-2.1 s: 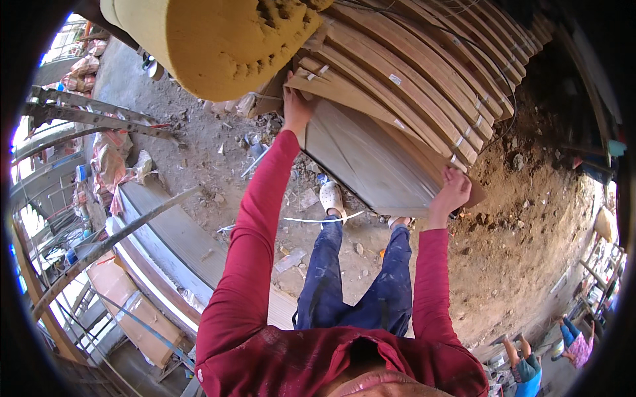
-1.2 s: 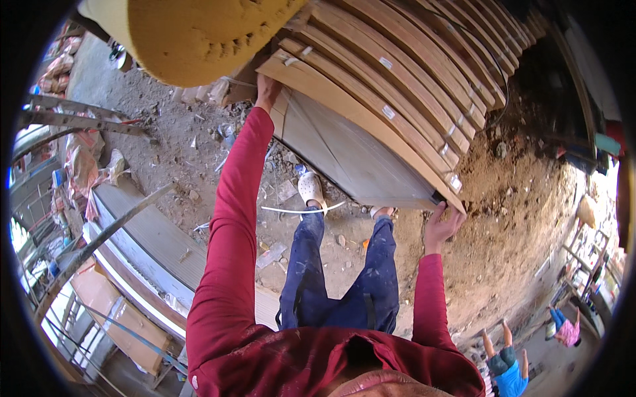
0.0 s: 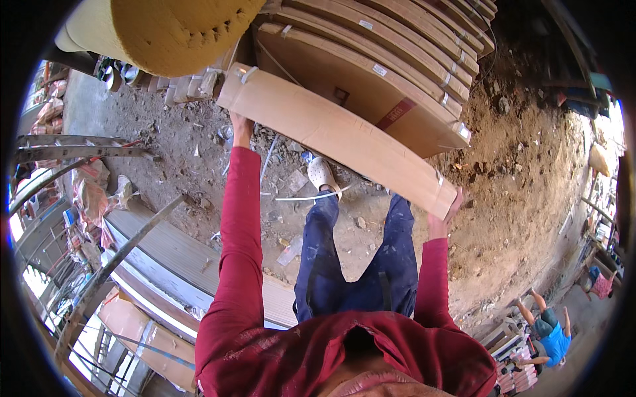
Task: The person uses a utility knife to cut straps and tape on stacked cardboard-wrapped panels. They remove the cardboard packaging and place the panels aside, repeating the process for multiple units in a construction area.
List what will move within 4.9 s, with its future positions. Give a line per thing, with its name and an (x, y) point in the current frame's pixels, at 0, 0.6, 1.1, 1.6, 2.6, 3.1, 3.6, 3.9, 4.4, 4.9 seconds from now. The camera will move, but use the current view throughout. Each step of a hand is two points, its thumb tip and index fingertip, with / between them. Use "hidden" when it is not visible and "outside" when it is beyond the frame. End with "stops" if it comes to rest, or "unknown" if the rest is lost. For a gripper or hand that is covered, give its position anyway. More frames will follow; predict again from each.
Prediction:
brown cardboard panel box: (340, 137) (315, 183) (296, 180) (299, 170) (291, 176) (295, 190) (289, 174) (286, 173) (286, 169) (305, 149)
stack of grey-white panels: (333, 161) hidden hidden (319, 201) (295, 200) (279, 202) (272, 198) (289, 195) (289, 192) (287, 189)
left hand: (252, 92)/(253, 85) (255, 152)/(258, 147) (242, 125)/(233, 113) (234, 129)/(231, 122) (234, 142)/(222, 134) (235, 152)/(210, 146) (230, 155)/(211, 137) (234, 169)/(227, 153) (241, 164)/(220, 147) (217, 124)/(211, 124)
right hand: (464, 192)/(454, 185) (423, 228)/(420, 226) (346, 241)/(354, 187) (375, 202)/(369, 183) (279, 173)/(261, 157) (261, 167)/(246, 154) (253, 137)/(253, 129) (254, 138)/(252, 124) (245, 138)/(227, 130) (249, 120)/(228, 99)

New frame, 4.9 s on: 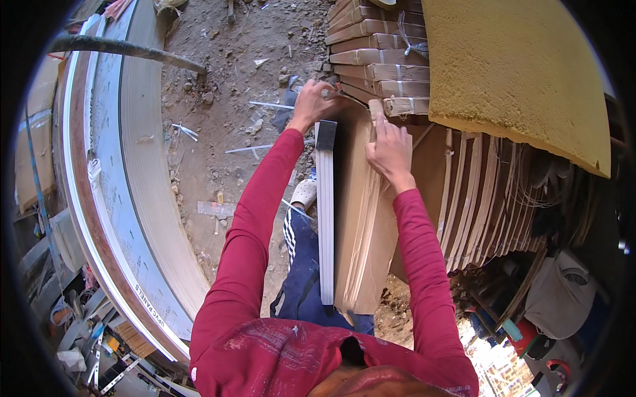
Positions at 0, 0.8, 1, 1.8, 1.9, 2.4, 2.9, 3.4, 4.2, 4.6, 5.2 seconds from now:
brown cardboard panel box: (366, 208) (410, 212) (423, 217) (426, 226) (428, 225) (446, 251) (438, 244) (471, 287) (470, 315) stops
stack of grey-white panels: (326, 216) (336, 215) (355, 219) (355, 219) (355, 219) (355, 219) (325, 206) (344, 210) (352, 222) (358, 220) (373, 213)
black plastic corner protector: (326, 135) (332, 135) (333, 133) (368, 138) (371, 138) (453, 174) (480, 175) stops
black plastic corner protector: (328, 310) (328, 310) (328, 310) (328, 310) (328, 310) (328, 310) (328, 310) (328, 310) (351, 306) (355, 325) (472, 219)
left hand: (330, 98)/(325, 90) (338, 116)/(331, 113) (346, 116)/(336, 113) (372, 91)/(365, 104) (374, 95)/(369, 108) (458, 151)/(461, 159) (322, 284)/(341, 271) (341, 265)/(353, 262) (353, 260)/(364, 261) (357, 259)/(366, 257) (370, 252)/(379, 247)
right hand: (363, 145)/(373, 113) (380, 228)/(397, 209) (373, 268)/(404, 259) (393, 264)/(400, 267) (391, 264)/(398, 266) (388, 261)/(397, 261) (371, 295)/(375, 299) (394, 301)/(404, 303) (353, 316)/(366, 312) (367, 327)/(360, 327) (437, 301)/(439, 298)

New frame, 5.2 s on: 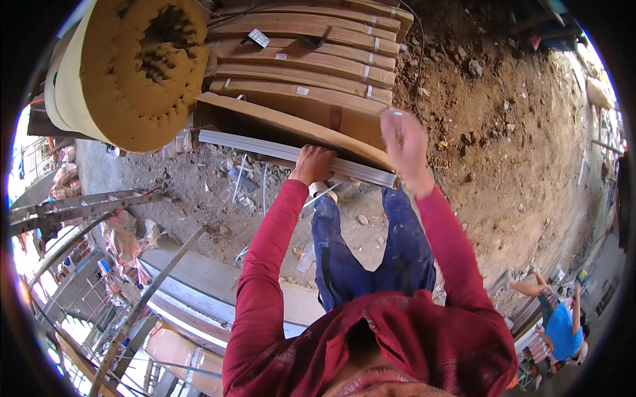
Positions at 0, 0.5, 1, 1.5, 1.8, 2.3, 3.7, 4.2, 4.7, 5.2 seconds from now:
brown cardboard panel box: (296, 125) (315, 110) (314, 105) (324, 111) (315, 109) (307, 115) (321, 96) (295, 112) (302, 112) (303, 114)
stack of grey-white panels: (293, 155) (304, 144) (307, 137) (315, 140) (302, 139) (297, 142) (302, 128) (298, 141) stops
left hand: (331, 169)/(334, 157) (340, 153)/(343, 141) (350, 141)/(350, 118) (355, 137)/(351, 119) (355, 142)/(353, 122) (350, 154)/(348, 137) (231, 90)/(229, 95) (224, 99)/(222, 99) (230, 94)/(226, 94) (227, 96)/(227, 95)
right hand: (389, 125)/(390, 117) (402, 138)/(402, 131) (408, 143)/(410, 135) (405, 147)/(408, 144) (413, 142)/(410, 141) (421, 146)/(416, 146) (435, 135)/(433, 134) (416, 140)/(422, 131) (408, 142)/(417, 133) (407, 148)/(416, 138)

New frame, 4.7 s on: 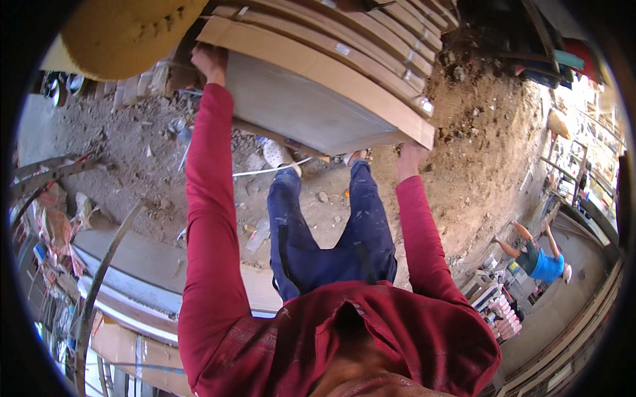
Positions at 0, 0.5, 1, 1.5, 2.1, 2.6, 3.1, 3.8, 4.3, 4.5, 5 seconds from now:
brown cardboard panel box: (323, 74) (325, 77) (323, 81) (316, 82) (314, 86) (328, 80) (319, 86) (319, 89) (313, 89) stops
stack of grey-white panels: (308, 107) (306, 110) (306, 107) (299, 107) (300, 110) (323, 108) (309, 112) (313, 117) (310, 109) stops
white square panel: hidden hidden hidden hidden hidden hidden hidden hidden (312, 123) (304, 137) (277, 149)
left hand: (221, 34)/(214, 33) (221, 33)/(218, 34) (216, 42)/(211, 39) (218, 40)/(212, 41) (218, 42)/(213, 42) (222, 32)/(221, 25) (205, 33)/(212, 31) (211, 33)/(211, 33) (201, 56)/(206, 62) (188, 77)/(193, 85) (172, 104)/(187, 105)
right hand: (414, 131)/(424, 124) (412, 137)/(422, 129) (409, 145)/(419, 135) (415, 140)/(420, 132) (413, 145)/(417, 138) (428, 136)/(420, 138) (398, 145)/(417, 139) (415, 150)/(419, 143) (407, 161)/(417, 164) (394, 171)/(386, 170) (370, 182)/(367, 188)

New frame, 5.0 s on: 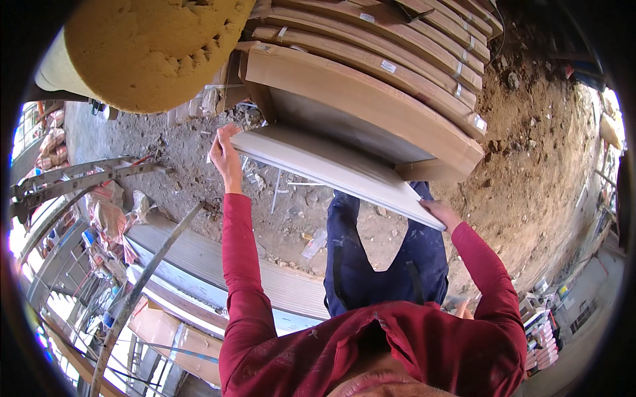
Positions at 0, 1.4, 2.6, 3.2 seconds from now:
white square panel: (328, 169) (314, 195) (330, 246) (326, 299)
left hand: (219, 129)/(235, 128) (265, 144)/(257, 147) (250, 213)/(246, 217) (255, 334)/(270, 334)
right hand: (423, 200)/(421, 205) (395, 192)/(400, 194) (403, 215)/(410, 225) (403, 232)/(418, 224)

